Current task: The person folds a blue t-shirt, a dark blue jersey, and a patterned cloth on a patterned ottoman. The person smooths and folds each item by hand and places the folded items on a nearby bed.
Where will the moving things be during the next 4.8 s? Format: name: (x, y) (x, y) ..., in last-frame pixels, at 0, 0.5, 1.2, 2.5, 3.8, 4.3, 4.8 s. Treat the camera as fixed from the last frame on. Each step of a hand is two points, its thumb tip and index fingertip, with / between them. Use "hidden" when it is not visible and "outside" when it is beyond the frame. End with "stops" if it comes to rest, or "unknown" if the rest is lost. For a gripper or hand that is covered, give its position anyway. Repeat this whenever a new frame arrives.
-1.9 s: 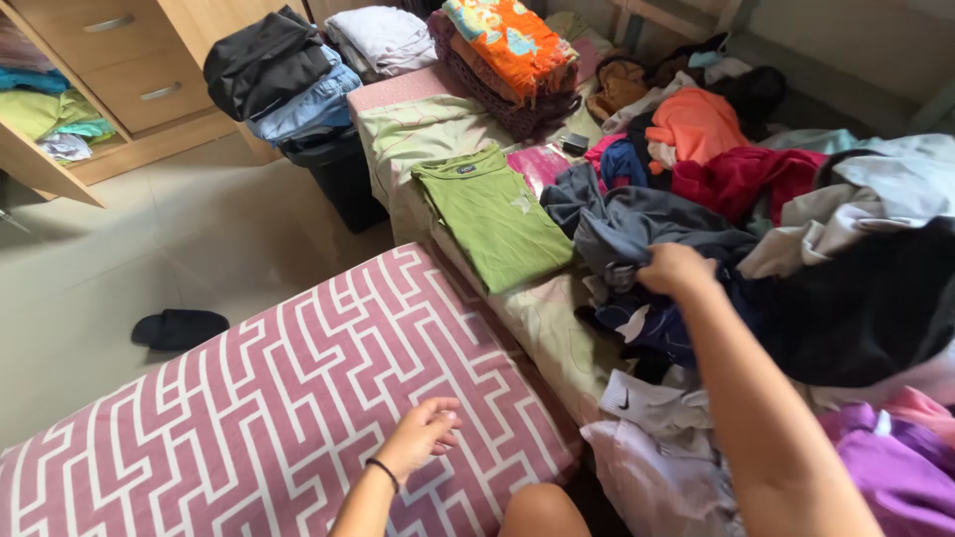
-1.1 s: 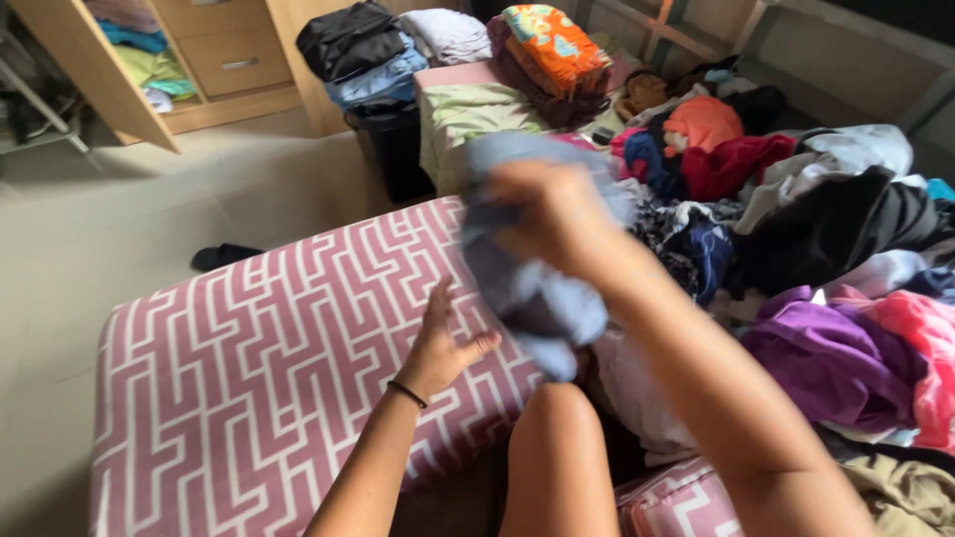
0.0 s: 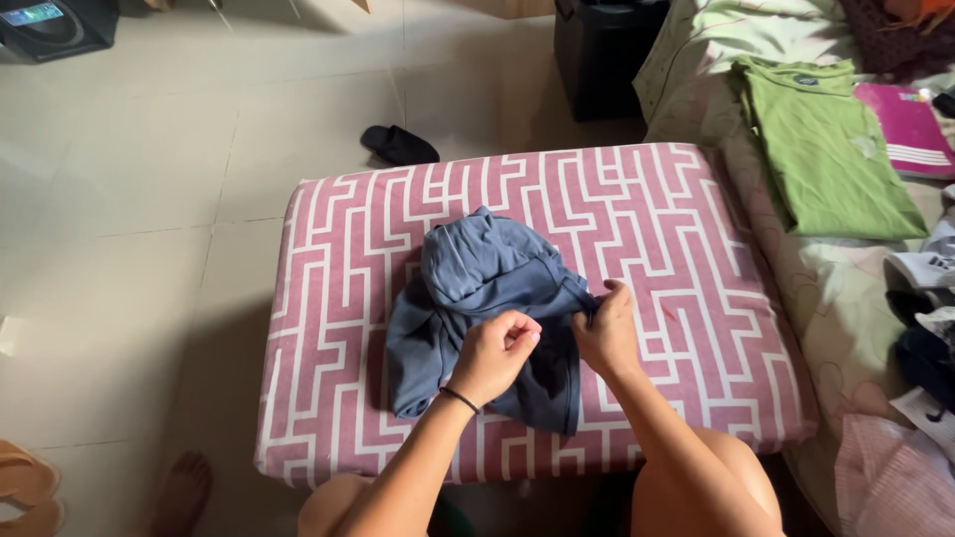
blue t-shirt: (486, 306) (479, 301) (504, 325) (494, 329) (523, 357) (529, 353) (537, 366)
left hand: (535, 334)/(533, 331) (516, 324)/(510, 324) (348, 294)/(348, 278) (482, 337)/(487, 300) (489, 375)/(487, 346) (476, 341)/(470, 324) (489, 399)/(513, 337)
right hand: (579, 311)/(606, 286) (529, 359)/(522, 337) (660, 285)/(672, 290) (560, 341)/(567, 309) (629, 310)/(624, 282) (645, 300)/(649, 284) (617, 320)/(622, 294)

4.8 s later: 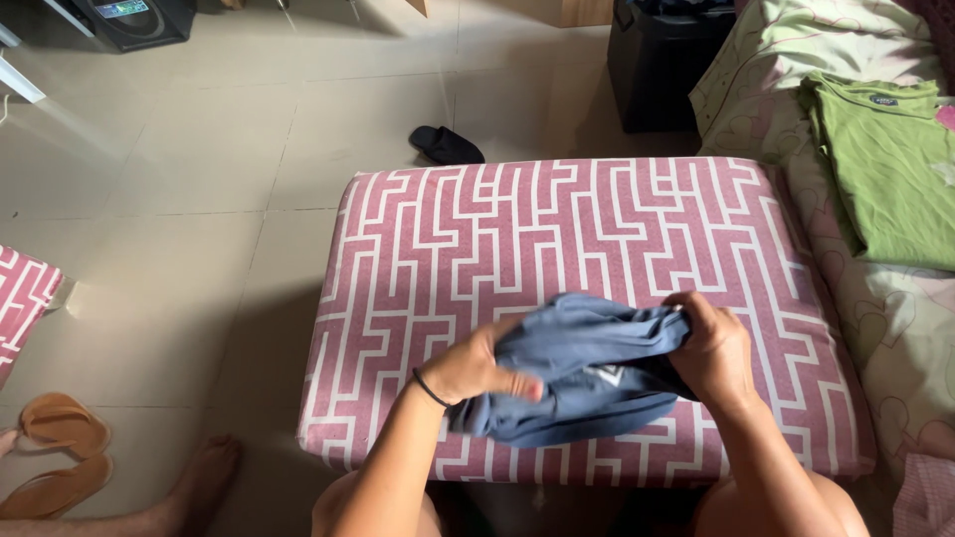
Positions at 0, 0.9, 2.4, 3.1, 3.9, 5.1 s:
blue t-shirt: (579, 368) (590, 382) (540, 346) (549, 353) (544, 336) (556, 333)
left hand: (533, 395)/(559, 337) (547, 367)/(548, 333) (342, 263)/(358, 237) (489, 347)/(487, 340) (283, 287)/(267, 267) (578, 357)/(569, 351)
right hand: (662, 331)/(670, 305) (672, 382)/(657, 352) (696, 317)/(674, 317) (560, 361)/(550, 423) (759, 291)/(764, 275) (627, 377)/(630, 352)

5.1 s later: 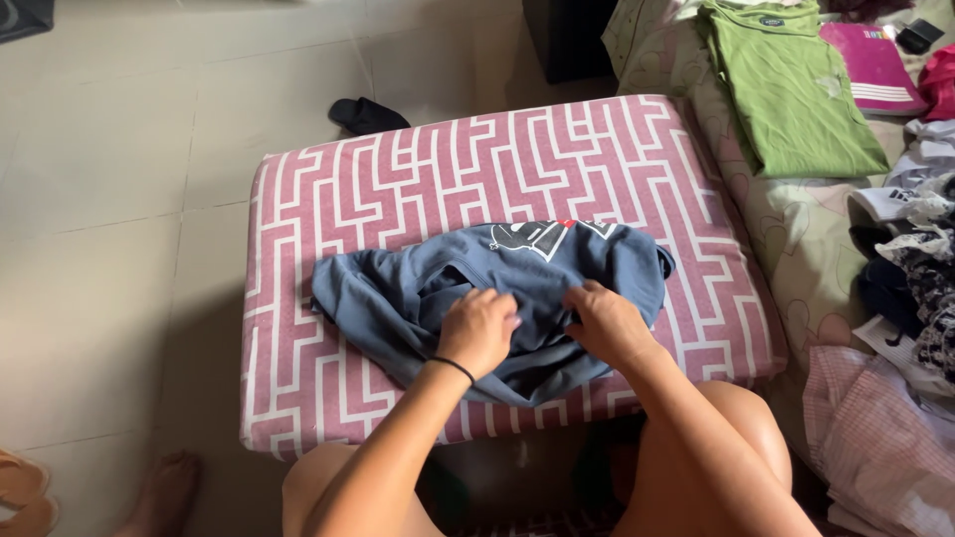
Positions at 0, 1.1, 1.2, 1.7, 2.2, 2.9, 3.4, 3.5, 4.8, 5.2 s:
blue t-shirt: (495, 298) (480, 310) (482, 307) (479, 309) (462, 316) (465, 365) (477, 320) (470, 353) (470, 283) outside
left hand: (519, 319)/(509, 314) (493, 290)/(514, 291) (481, 283)/(509, 284) (415, 275)/(453, 265) (315, 301)/(353, 291) (364, 355)/(355, 320) (348, 346)/(312, 271) (358, 356)/(363, 321) (219, 225)/(218, 204) outside
right hand: (569, 330)/(569, 306) (481, 404)/(482, 402) (481, 405)/(484, 401) (592, 284)/(635, 258) (632, 255)/(622, 257) (568, 304)/(564, 293) (653, 250)/(598, 239) (619, 262)/(577, 263) (689, 96)/(691, 101) outside

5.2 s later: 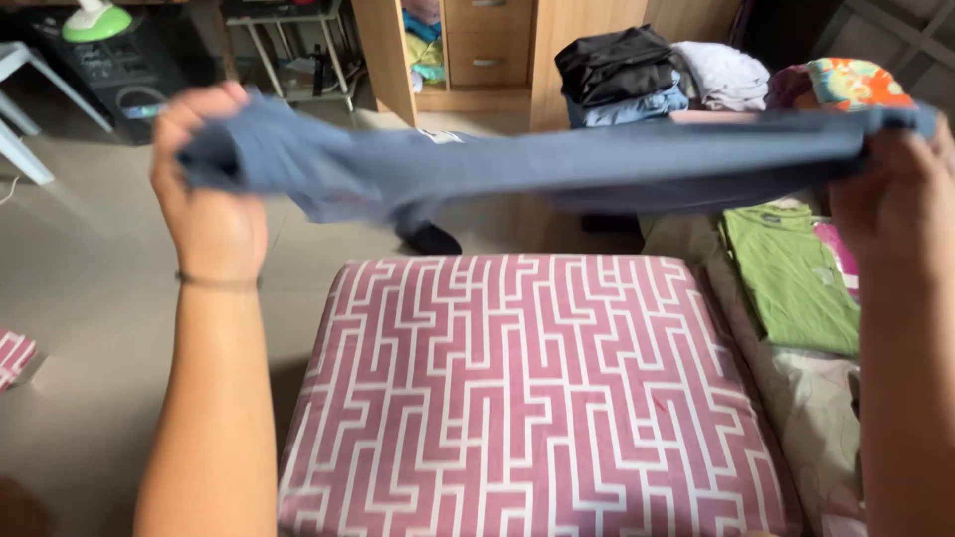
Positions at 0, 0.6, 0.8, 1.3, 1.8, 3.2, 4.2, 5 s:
blue t-shirt: (522, 161) (534, 401) (539, 409) (515, 406) (510, 396) (531, 465) (540, 471) (557, 440)
left hand: (235, 140)/(228, 124) outside/(382, 516) (397, 436)/(399, 423) (363, 334)/(354, 345) (368, 325)/(359, 326) (362, 428)/(372, 444) (290, 359)/(305, 346) (358, 337)/(365, 360)
right hand: (874, 140)/(882, 125) (765, 507)/(744, 493) (715, 455)/(712, 434) (629, 324)/(628, 308) (616, 295)/(616, 291) (691, 408)/(689, 409) (776, 392)/(782, 339) (749, 317)/(757, 316)

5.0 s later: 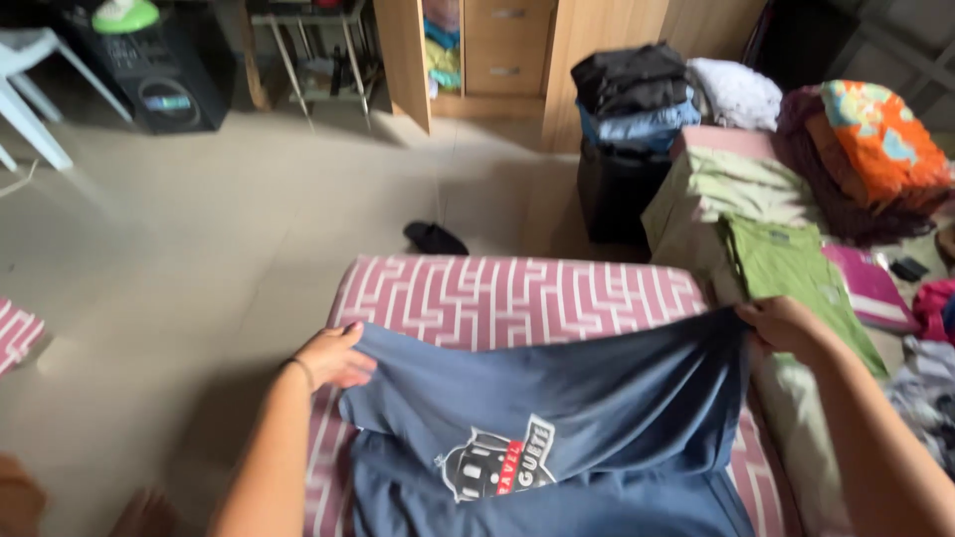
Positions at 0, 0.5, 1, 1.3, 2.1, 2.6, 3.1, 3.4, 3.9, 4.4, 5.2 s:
blue t-shirt: (545, 425) (510, 109) (507, 329) (508, 322) (513, 345) (520, 380) (520, 378) (515, 371) (508, 361) (519, 338) (522, 357)
left hand: (359, 321)/(365, 343) (281, 87)/(300, 72) (340, 376)/(350, 371) (387, 366)/(382, 369) (343, 431)/(324, 423) (386, 459)/(364, 428) (509, 374)/(500, 348) (508, 313)/(493, 298) (460, 264)/(475, 284) (468, 242)/(457, 233) (475, 277)/(466, 259)
right hand: (732, 315)/(740, 315) (808, 114)/(801, 120) (710, 407)/(710, 397) (676, 402)/(689, 395) (726, 455)/(724, 459) (733, 518)/(731, 520) (729, 485)/(742, 497) (667, 355)/(671, 367) (640, 260)/(636, 264) (671, 255)/(668, 255) (670, 285)/(688, 276)

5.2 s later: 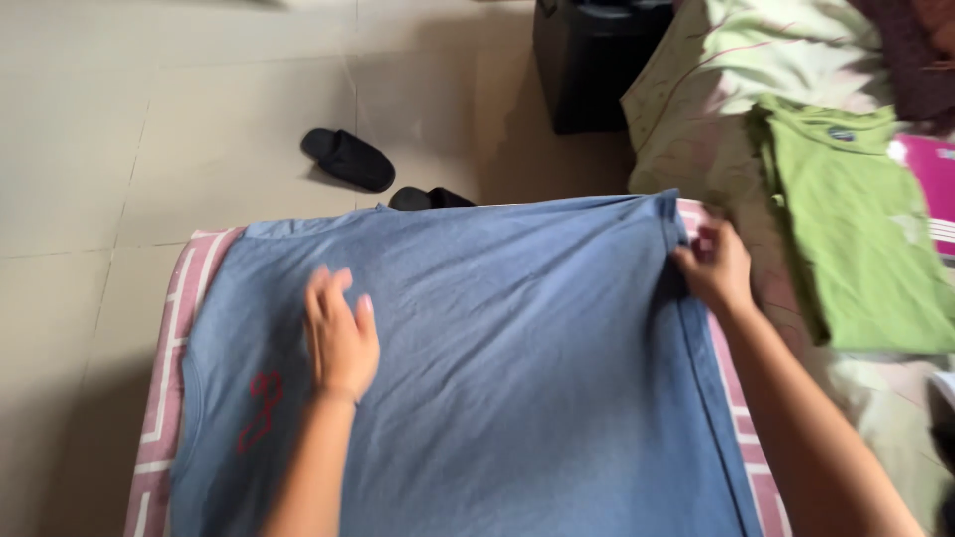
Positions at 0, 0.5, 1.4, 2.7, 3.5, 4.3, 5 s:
blue t-shirt: (470, 373) (457, 435) (471, 435) (473, 498) (472, 493) (438, 394) (451, 407)
left hand: (366, 301)/(345, 273) outside/(401, 499) outside outside outside (211, 511)/(201, 501) (187, 524)/(173, 504)
right hand: (677, 248)/(702, 231) (698, 399)/(711, 397) (742, 534)/(775, 505) outside outside (722, 479)/(741, 423) (789, 438)/(799, 402)

